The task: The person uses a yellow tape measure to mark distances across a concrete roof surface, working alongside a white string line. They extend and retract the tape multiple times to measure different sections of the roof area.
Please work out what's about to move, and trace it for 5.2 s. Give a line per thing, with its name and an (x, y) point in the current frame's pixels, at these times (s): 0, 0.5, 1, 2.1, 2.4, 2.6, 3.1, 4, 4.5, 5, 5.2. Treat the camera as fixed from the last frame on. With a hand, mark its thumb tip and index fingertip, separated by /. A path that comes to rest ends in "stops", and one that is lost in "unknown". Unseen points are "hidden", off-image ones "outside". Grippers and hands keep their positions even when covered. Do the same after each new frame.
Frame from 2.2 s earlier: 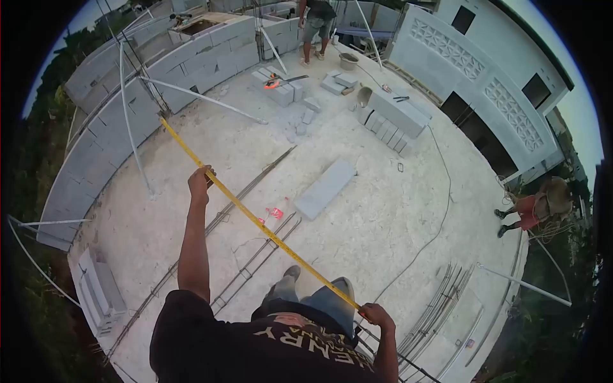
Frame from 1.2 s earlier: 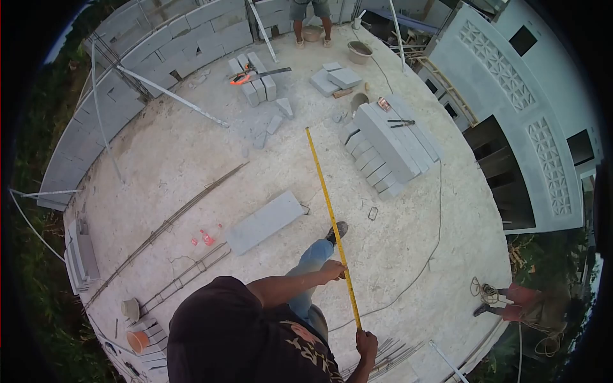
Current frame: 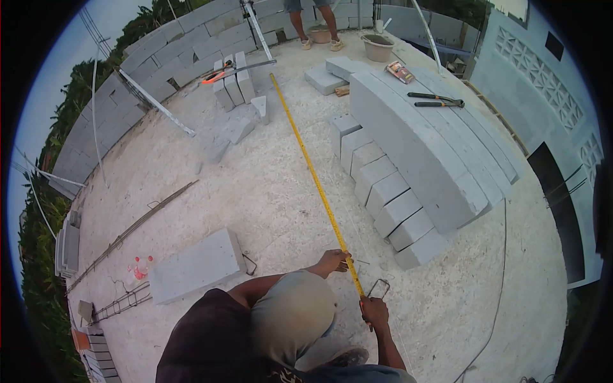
yellow tape measure: (330, 215) (319, 225) (315, 206) (301, 180) (296, 181) (296, 183) (305, 192) (328, 203) (359, 260) (364, 269) (365, 269)
left hand: (348, 251)/(350, 255) (312, 199)/(314, 203) (317, 201)/(319, 203) (307, 188)/(309, 190) (305, 194)/(307, 197) (305, 198)/(306, 201) (311, 201)/(313, 204) (330, 209)/(331, 209) (334, 209)/(334, 209) stops
right hand: (362, 298)/(364, 307) (375, 370)/(378, 375) (369, 353)/(370, 352) (352, 344)/(353, 340) (339, 331)/(340, 327) (333, 325)/(334, 321) (343, 289)/(347, 296) (364, 283)/(369, 291) (400, 353)/(401, 359) stops

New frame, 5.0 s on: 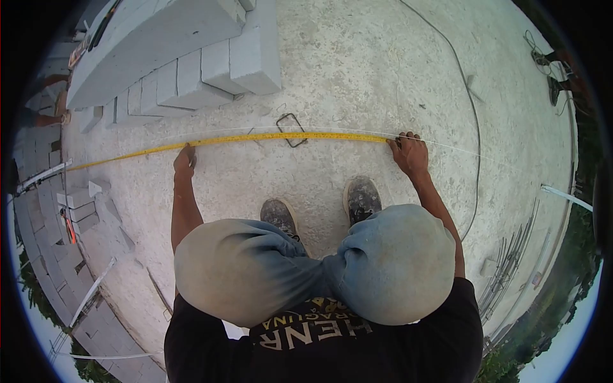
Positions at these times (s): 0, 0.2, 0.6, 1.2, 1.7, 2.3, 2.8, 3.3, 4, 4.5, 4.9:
yellow tape measure: (254, 137) (254, 137) (240, 138) (236, 139) (241, 136) (240, 137) (246, 152) (225, 165) (270, 179) (336, 148) hidden
left hand: (190, 144)/(191, 146) (188, 143)/(189, 145) (186, 145)/(188, 145) (188, 146)/(191, 146) (188, 142)/(191, 145) (189, 143)/(190, 143) (173, 154)/(179, 149) (168, 159)/(173, 156) (194, 166)/(201, 165) (149, 96)/(210, 111) unknown
right hand: (390, 143)/(401, 144) (391, 143)/(401, 143) (386, 142)/(394, 142) (383, 141)/(391, 141) (383, 141)/(391, 141) (383, 142)/(391, 140) (389, 161)/(396, 160) (364, 173)/(374, 171) (389, 193)/(400, 194) (463, 207)/(457, 205) unknown

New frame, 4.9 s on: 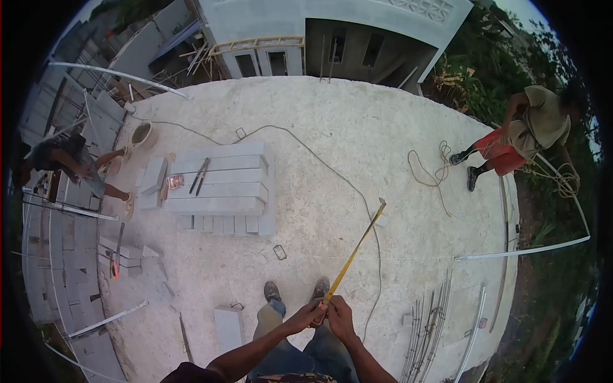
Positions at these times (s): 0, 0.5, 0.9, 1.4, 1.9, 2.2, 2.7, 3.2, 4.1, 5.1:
yellow tape measure: (347, 266) (405, 239) (392, 159) (397, 83) (435, 67) (446, 61) (472, 64) (484, 80) (484, 92) (480, 94)
left hand: (326, 305)/(328, 302) (343, 278)/(339, 284) (299, 169)/(294, 180) (348, 88)/(348, 96) (378, 40)/(375, 43) (408, 40)/(406, 43) (448, 46)/(446, 49) (462, 51)/(461, 53) (473, 72)/(473, 74) (464, 72)/(463, 73)
right hand: (328, 302)/(326, 301) (387, 251)/(379, 253) (440, 160)/(433, 160) (372, 83)/(365, 89) (456, 84)/(452, 84) (446, 67)/(442, 67) (464, 66)/(461, 64) (484, 91)/(482, 90) (486, 103)/(485, 103) (482, 103)/(480, 103)

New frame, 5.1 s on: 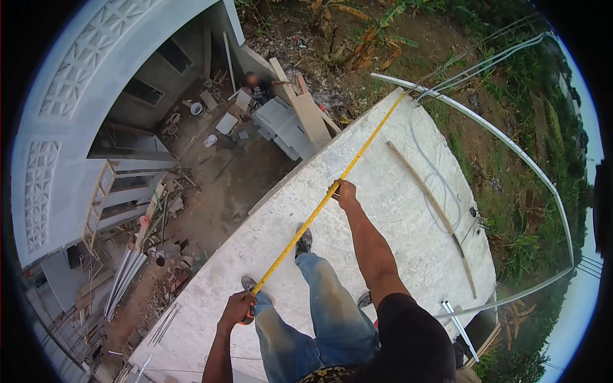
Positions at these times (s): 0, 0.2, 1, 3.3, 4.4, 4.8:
yellow tape measure: (319, 208) (317, 209) (313, 205) (213, 343) (220, 285) (230, 279)
left hand: (252, 298)/(255, 303) (248, 294)/(251, 300) (250, 287)/(253, 292) (197, 377)/(200, 378) (201, 321)/(202, 323) (205, 312)/(206, 315)
right hand: (338, 179)/(333, 181) (337, 179)/(333, 181) (333, 177)/(329, 181) (234, 304)/(232, 304) (226, 277)/(224, 277) (244, 261)/(242, 260)

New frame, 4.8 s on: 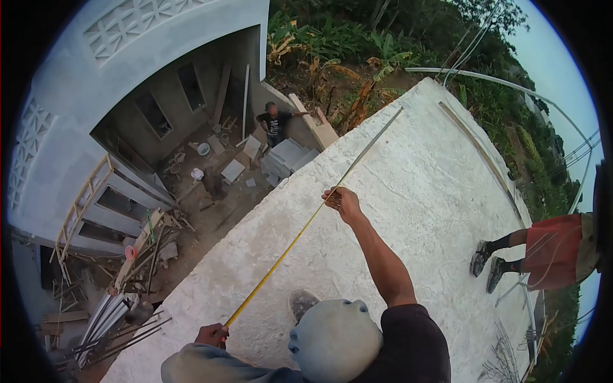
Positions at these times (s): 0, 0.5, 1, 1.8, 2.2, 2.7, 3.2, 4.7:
yellow tape measure: (306, 226) (321, 222) (336, 224) (344, 201) (346, 199) (345, 202) (343, 199) (339, 198)
left hand: (226, 327)/(227, 336) (257, 301)/(257, 312) (234, 332)/(235, 340) (262, 303)/(264, 311) (239, 338)/(241, 343) (247, 319)/(249, 326) (252, 308)/(253, 315) (254, 301)/(254, 308)
right hand: (337, 189)/(330, 191) (300, 246)/(298, 248) (368, 184)/(365, 186) (370, 161)/(366, 161) (382, 143)/(378, 145) (391, 138)/(388, 139) (388, 149)/(383, 148) (367, 168)/(366, 168)

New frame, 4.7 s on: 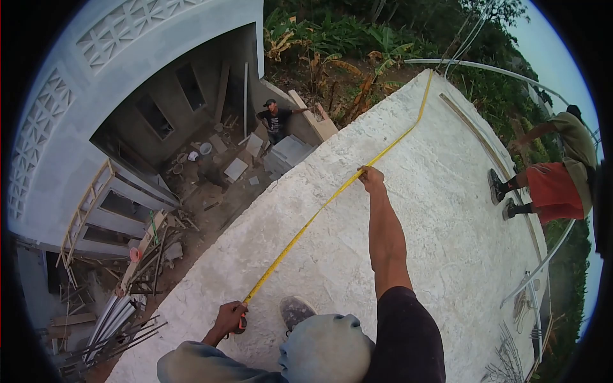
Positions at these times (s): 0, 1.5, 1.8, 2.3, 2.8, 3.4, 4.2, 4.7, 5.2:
yellow tape measure: (330, 200) (333, 197) (327, 191) (334, 201) (334, 200) (336, 205) (329, 194) (325, 186) (330, 182)
left hand: (244, 307)/(244, 314) (237, 301)/(237, 306) (232, 296)/(231, 301) (236, 298)/(236, 304) (247, 309)/(248, 317) (247, 313)/(248, 321) (237, 305)/(238, 313) (229, 292)/(230, 300) (229, 284)/(230, 291)
right hand: (362, 166)/(361, 166) (363, 161)/(361, 164) (343, 173)/(340, 175) (344, 181)/(347, 183) (342, 178)/(347, 182) (353, 177)/(351, 182) (342, 173)/(341, 175) (338, 168)/(336, 170) (341, 168)/(338, 170)

